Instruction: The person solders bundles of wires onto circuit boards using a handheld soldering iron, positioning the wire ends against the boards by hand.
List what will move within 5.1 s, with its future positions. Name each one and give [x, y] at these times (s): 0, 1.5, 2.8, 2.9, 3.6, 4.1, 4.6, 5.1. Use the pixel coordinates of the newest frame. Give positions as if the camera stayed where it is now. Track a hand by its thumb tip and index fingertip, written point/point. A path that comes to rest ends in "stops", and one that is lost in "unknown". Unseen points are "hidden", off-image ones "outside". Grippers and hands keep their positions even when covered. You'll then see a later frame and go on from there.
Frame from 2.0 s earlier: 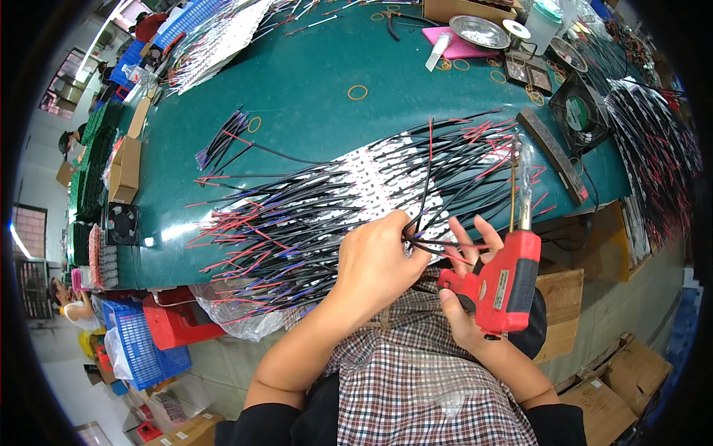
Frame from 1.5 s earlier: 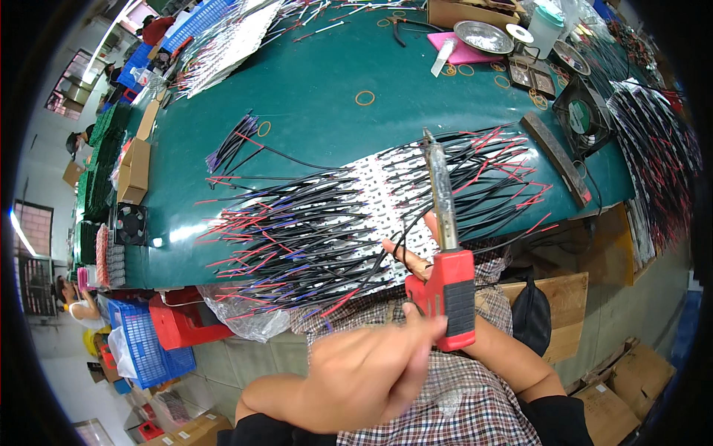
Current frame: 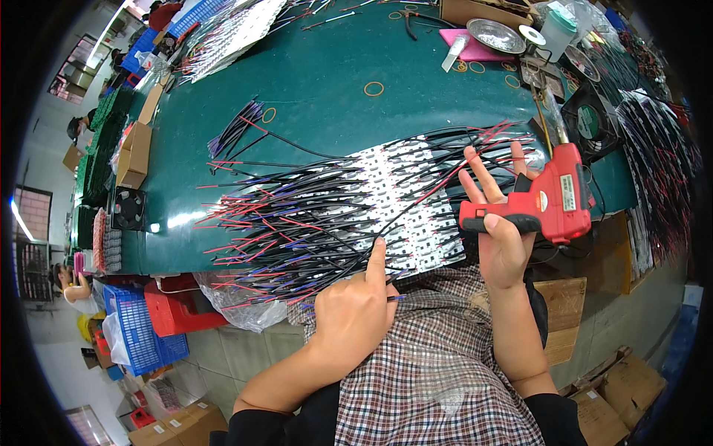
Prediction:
red soldering gun: [557, 195] [531, 225] [582, 245] [580, 235] [537, 191] [534, 196] [536, 199] [542, 189]
left hand: [381, 289]/[380, 242] [328, 281]/[317, 260] [402, 221]/[399, 192] [401, 225]/[391, 182] [396, 213]/[394, 172] [383, 208]/[362, 176] [367, 187]/[339, 159] [360, 202]/[342, 166]
right hand: [489, 215]/[529, 146] [470, 258]/[509, 191] [500, 253]/[548, 207] [500, 246]/[546, 197] [471, 207]/[514, 148] [467, 208]/[505, 163] [469, 215]/[507, 166] [473, 209]/[523, 147]

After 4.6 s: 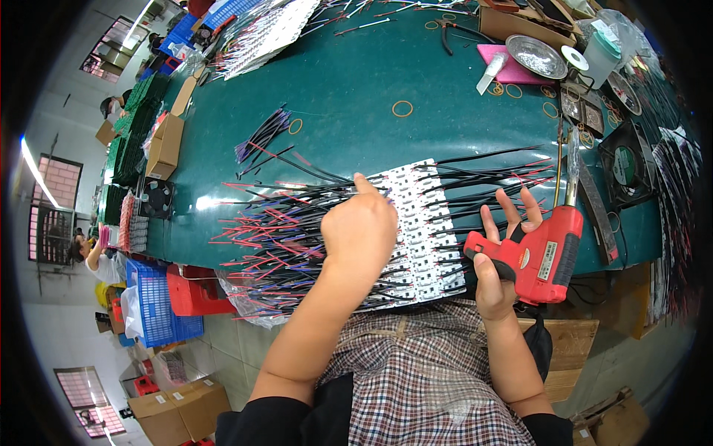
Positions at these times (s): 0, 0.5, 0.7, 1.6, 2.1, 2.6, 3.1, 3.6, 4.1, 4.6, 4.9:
red soldering gun: [553, 250] [559, 243] [556, 234] [552, 236] [554, 231] [558, 224] [560, 228] [570, 229] [566, 254] [503, 263] [500, 257]
bundle of black wires with blue tips: [263, 135] [263, 135] [263, 135] [277, 141] [243, 145] [189, 187] [197, 193] [166, 155] [377, 167] [378, 170] [386, 169]
left hand: [388, 209]/[362, 177] [379, 223]/[364, 186] [340, 209]/[332, 188] [280, 147]/[272, 133] [254, 131]/[249, 134] [181, 169]/[189, 165] [189, 176]/[200, 168] [190, 148]/[200, 133] [387, 177]/[373, 170] [383, 181]/[370, 178] [386, 180]/[371, 178]
right hand: [482, 255]/[528, 211] [486, 252]/[547, 194] [486, 245]/[542, 185] [489, 250]/[532, 193] [492, 247]/[534, 191] [495, 244]/[535, 187] [498, 245]/[540, 188] [498, 261]/[539, 205] [508, 286]/[533, 237] [465, 299]/[475, 270] [461, 291]/[468, 276]

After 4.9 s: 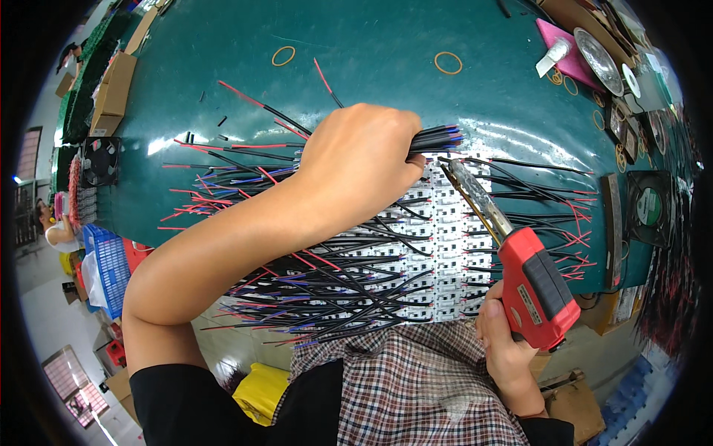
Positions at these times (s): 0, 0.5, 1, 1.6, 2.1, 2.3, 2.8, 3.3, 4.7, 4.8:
red soldering gun: [531, 274] [533, 274] [537, 273] [542, 281] [534, 285] [537, 287] [557, 295] [557, 306] [537, 302] [536, 303]
bundle of black wires with blue tips: [419, 140] [440, 141] [451, 141] [450, 132] [465, 150] [465, 151] [455, 128] [440, 154] [452, 162] [448, 156]
left hand: [417, 155]/[394, 147] [416, 153]/[401, 144] [417, 153]/[407, 142] [417, 144]/[410, 135] [420, 155]/[415, 142] [420, 154]/[414, 143] [426, 151]/[419, 126] [423, 166]/[415, 147] [421, 175]/[410, 161] [423, 170]/[409, 157]
right hand: [485, 302]/[494, 286] [486, 301]/[494, 289] [488, 302]/[499, 280] [493, 310]/[503, 285] [482, 311]/[489, 299] [487, 312]/[492, 301] [507, 314]/[511, 300] [505, 326]/[514, 303] [487, 327]/[495, 307] [486, 326]/[491, 311]

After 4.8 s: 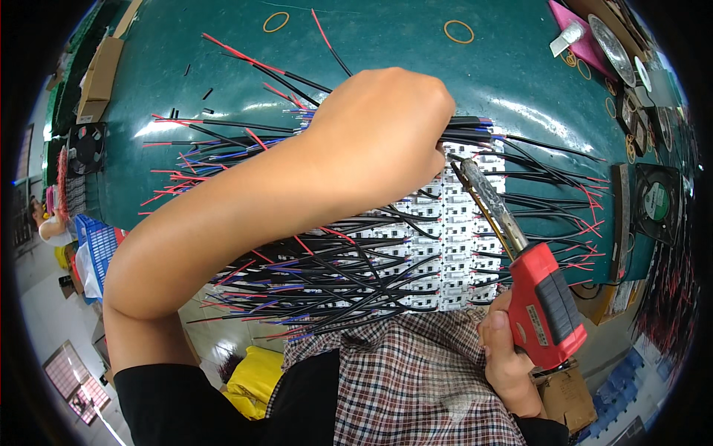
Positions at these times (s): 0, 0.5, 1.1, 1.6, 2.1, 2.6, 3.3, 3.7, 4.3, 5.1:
red soldering gun: [541, 292] [531, 291] [558, 303] [550, 314] [531, 299] [528, 297] [531, 302] [525, 304] [549, 313] [526, 313]
bundle of black wires with blue tips: [455, 130] [459, 137] [460, 120] [437, 149] [452, 157] [459, 159] [455, 155] [464, 165] [458, 149] [450, 175]
left hand: [426, 144]/[411, 130] [426, 149]/[415, 135] [427, 142]/[422, 113] [428, 168]/[415, 146] [428, 173]/[414, 154] [424, 172]/[415, 158] [422, 170]/[411, 157] [429, 179]/[418, 159] [427, 171]/[424, 142] [427, 187]/[414, 171]
right hand: [489, 315]/[495, 298] [474, 319]/[481, 305] [503, 319]/[510, 306] [495, 331]/[509, 305] [483, 321]/[493, 296] [476, 322]/[481, 311] [481, 323]/[489, 303] [473, 325]/[477, 310] [494, 328]/[504, 313] [476, 332]/[487, 305]

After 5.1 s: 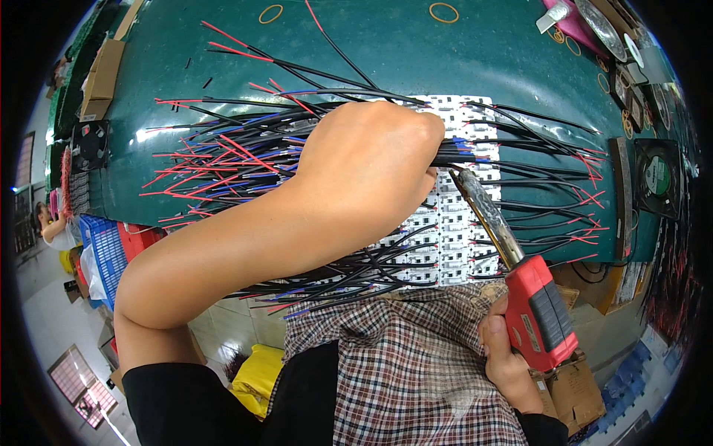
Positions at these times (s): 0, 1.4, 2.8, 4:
red soldering gun: [535, 301] [536, 300] [552, 316] [521, 300]
bundle of black wires with blue tips: [444, 152] [447, 148] [464, 145] [453, 173]
left hand: [421, 165]/[408, 149] [413, 162]/[404, 153] [431, 160]/[436, 131] [416, 181]/[410, 170]
right hand: [482, 323]/[493, 294] [488, 318]/[492, 301] [498, 327]/[505, 319] [472, 319]/[478, 307]

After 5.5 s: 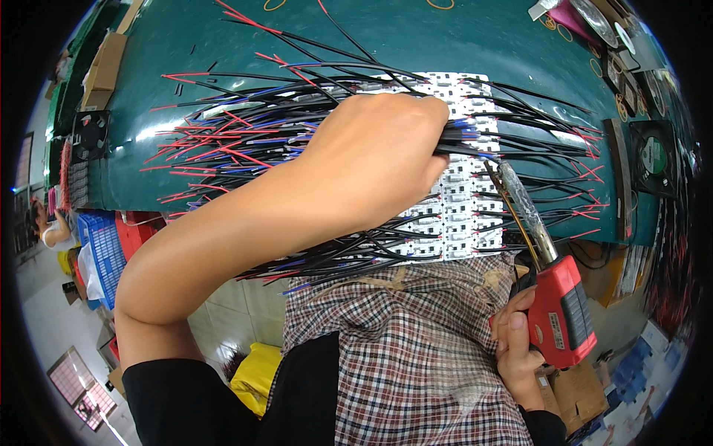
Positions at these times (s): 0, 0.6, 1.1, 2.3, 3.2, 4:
red soldering gun: [560, 301] [544, 309] [533, 299] [531, 297] [528, 300] [533, 305]
bundle of black wires with blue tips: [447, 137] [444, 160] [454, 162] [455, 155] [459, 163] [459, 166]
left hand: [422, 155]/[420, 130] [422, 171]/[413, 152] [423, 175]/[416, 164] [423, 166]/[415, 154] [421, 170]/[416, 161] [422, 168]/[416, 161]
right hand: [505, 314]/[514, 303] [494, 327]/[505, 299] [480, 320]/[486, 306] [487, 317]/[492, 298] [480, 319]/[486, 307] [477, 325]/[483, 309]

